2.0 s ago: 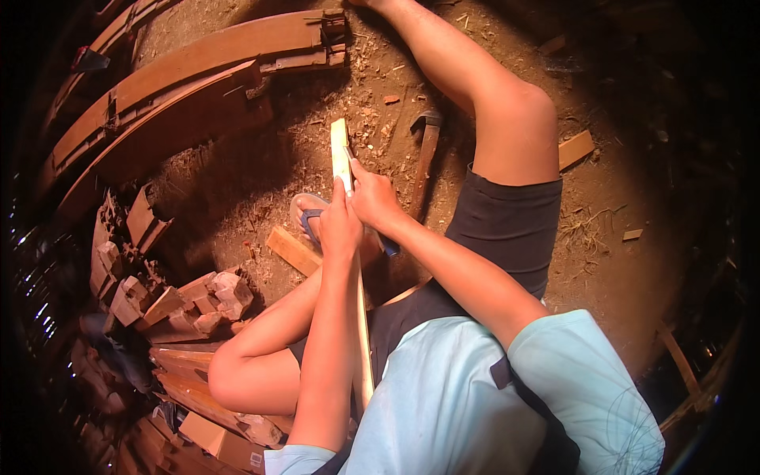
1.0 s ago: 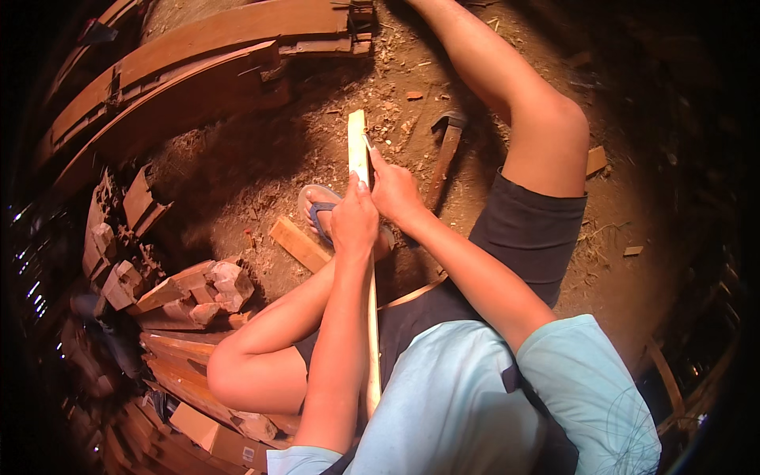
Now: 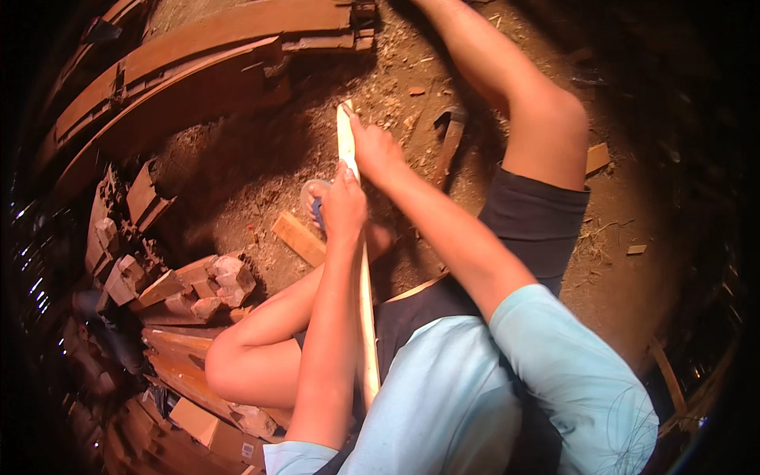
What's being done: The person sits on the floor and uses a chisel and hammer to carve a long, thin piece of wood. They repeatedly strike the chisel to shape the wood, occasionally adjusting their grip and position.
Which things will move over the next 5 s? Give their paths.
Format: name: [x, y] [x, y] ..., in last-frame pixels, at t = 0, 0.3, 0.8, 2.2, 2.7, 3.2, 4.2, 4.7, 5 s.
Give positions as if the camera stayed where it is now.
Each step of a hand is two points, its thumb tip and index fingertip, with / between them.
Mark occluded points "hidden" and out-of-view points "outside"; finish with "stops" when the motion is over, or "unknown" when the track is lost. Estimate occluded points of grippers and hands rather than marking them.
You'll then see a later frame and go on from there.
long thin pale wood strip: [363, 259] [368, 260] [368, 259] [366, 256] [365, 241] [374, 246] [362, 332] [379, 297] [326, 292]
blue-handled chisel: [372, 154] [384, 174] [382, 180] [386, 182] [389, 185] [387, 175] [390, 224] [392, 193] [419, 213]
left hand: [346, 172]/[340, 165] [348, 174]/[340, 164] [348, 172]/[342, 163] [353, 173]/[345, 162] [352, 175]/[347, 164] [360, 174]/[348, 163] [349, 346]/[394, 307] [362, 214]/[391, 224] [306, 265]/[329, 248]
right hand: [361, 137]/[355, 115] [361, 156]/[367, 130] [355, 167]/[363, 141] [358, 166]/[367, 141] [367, 171]/[359, 145] [364, 167]/[359, 139] [345, 216]/[347, 174] [365, 176]/[358, 163] [408, 207]/[391, 187]

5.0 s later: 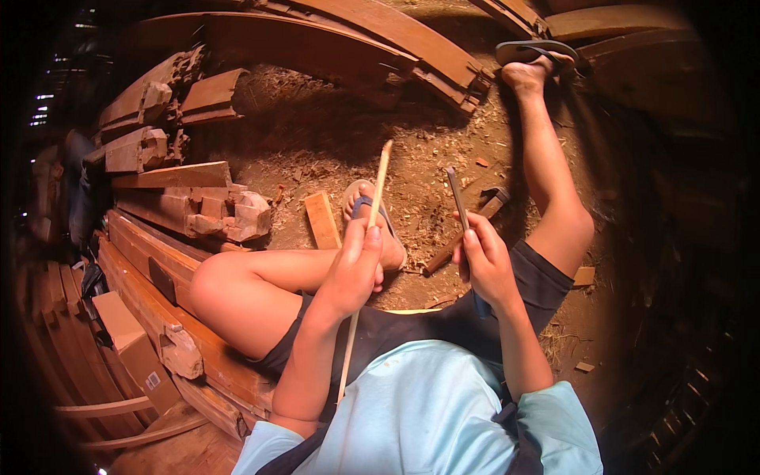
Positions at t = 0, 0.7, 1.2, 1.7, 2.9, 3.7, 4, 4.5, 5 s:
long thin pale wood strip: [365, 261] [344, 247] [342, 255] [335, 253] [340, 245] [369, 252] [364, 248] [390, 249] [381, 276]
blue-handled chisel: [468, 240] [383, 274] [378, 286] [364, 291] [354, 275] [381, 283] [377, 285] [403, 279] [424, 227]
left hand: [372, 228]/[383, 230] [323, 234]/[366, 245] [322, 228]/[360, 259] [311, 227]/[349, 260] [316, 230]/[352, 250] [350, 230]/[375, 255] [346, 228]/[379, 246] [383, 220]/[398, 232] [402, 215]/[411, 219]
right hand: [465, 231]/[457, 213] [389, 298]/[366, 239] [382, 305]/[364, 251] [368, 314]/[351, 259] [350, 297]/[348, 250] [377, 295]/[383, 247] [371, 293]/[376, 245] [403, 265]/[412, 229] [422, 201]/[423, 192]

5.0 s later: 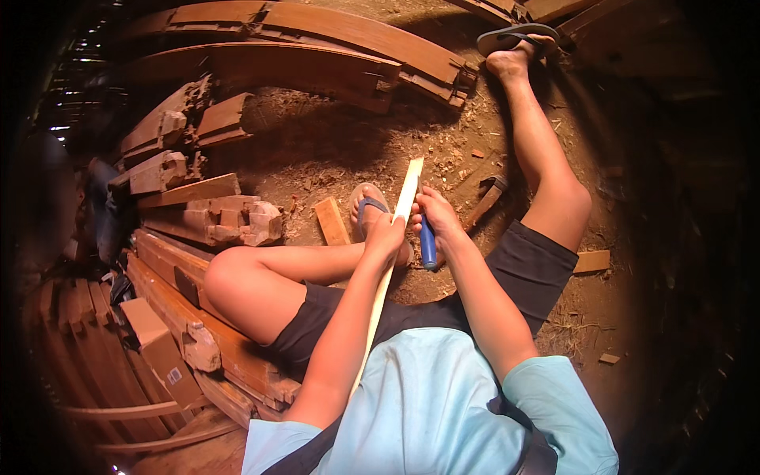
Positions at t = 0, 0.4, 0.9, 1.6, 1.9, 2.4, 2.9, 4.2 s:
long thin pale wood strip: [387, 273] [405, 213] stops
blue-handled chisel: [424, 222] [440, 232] [433, 244] [441, 242] [436, 244] [433, 246] [432, 243] [431, 250]
left hand: [401, 213]/[412, 216] [408, 217]/[394, 225] [414, 221]/[398, 212] stops
right hand: [417, 197]/[421, 189] [435, 220]/[442, 196] [413, 221]/[428, 204] [432, 218]/[436, 204] [428, 221]/[430, 204] [419, 221]/[428, 206] [425, 216]/[428, 201] [424, 223]/[426, 206]

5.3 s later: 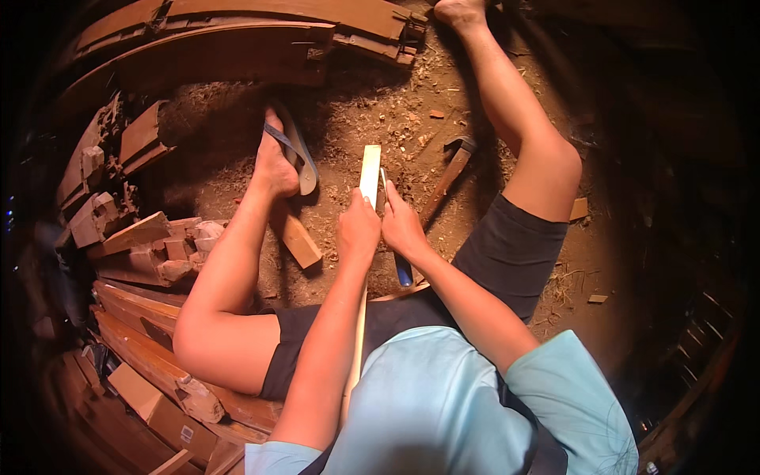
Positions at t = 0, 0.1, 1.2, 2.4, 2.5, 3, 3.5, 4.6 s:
right hand: [367, 197]/[378, 173] [383, 204]/[388, 181] [381, 211]/[382, 189] [381, 211]/[383, 190] [382, 209]/[386, 188] [385, 205]/[385, 186] [385, 201]/[386, 180] [382, 197]/[383, 176]

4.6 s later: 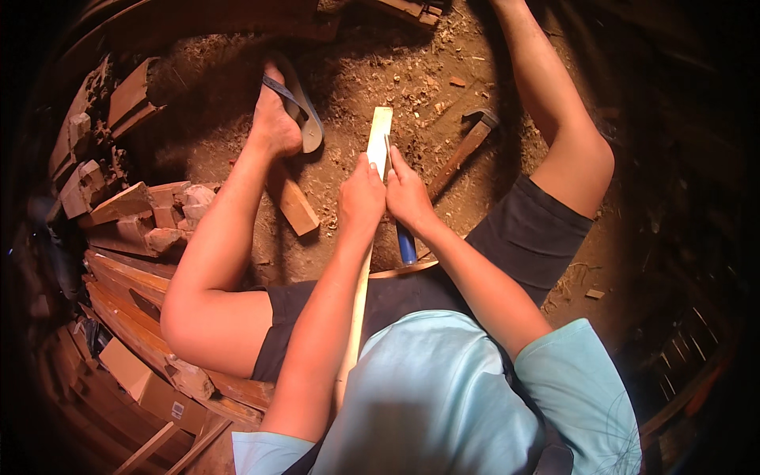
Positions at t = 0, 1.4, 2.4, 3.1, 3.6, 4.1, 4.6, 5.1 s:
blue-handled chisel: [398, 201] [399, 205] [397, 218] [400, 207] stops
right hand: [391, 168]/[394, 144] [392, 174]/[394, 149] [390, 184]/[393, 160] [393, 176]/[393, 152] [388, 175]/[385, 153] [394, 170]/[395, 149] stops

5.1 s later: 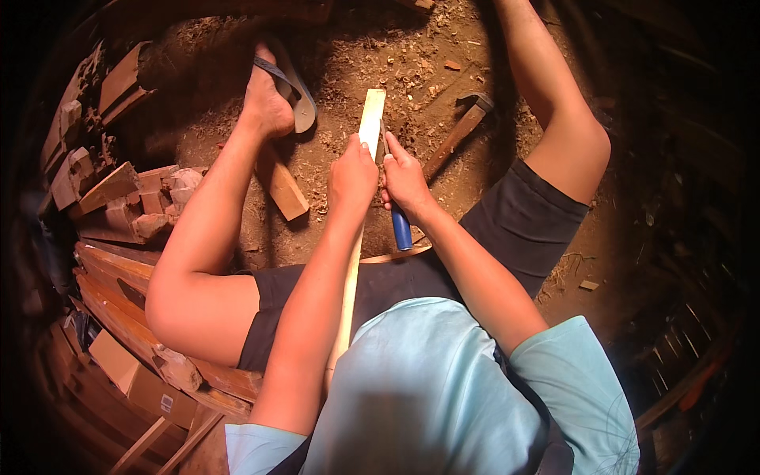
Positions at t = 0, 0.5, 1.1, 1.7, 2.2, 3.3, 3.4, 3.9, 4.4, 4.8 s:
blue-handled chisel: [393, 185] [392, 186] [390, 180] [391, 185] [390, 174] [390, 172] [391, 167] [397, 193] [394, 182] [396, 177]
right hand: [388, 159]/[390, 137] [387, 156]/[388, 134] [385, 152]/[385, 132] [384, 155]/[386, 133] [383, 143]/[385, 124] [383, 144]/[382, 126] [382, 139]/[380, 122] [388, 157]/[388, 137] [388, 153]/[387, 130] [391, 150]/[390, 129]

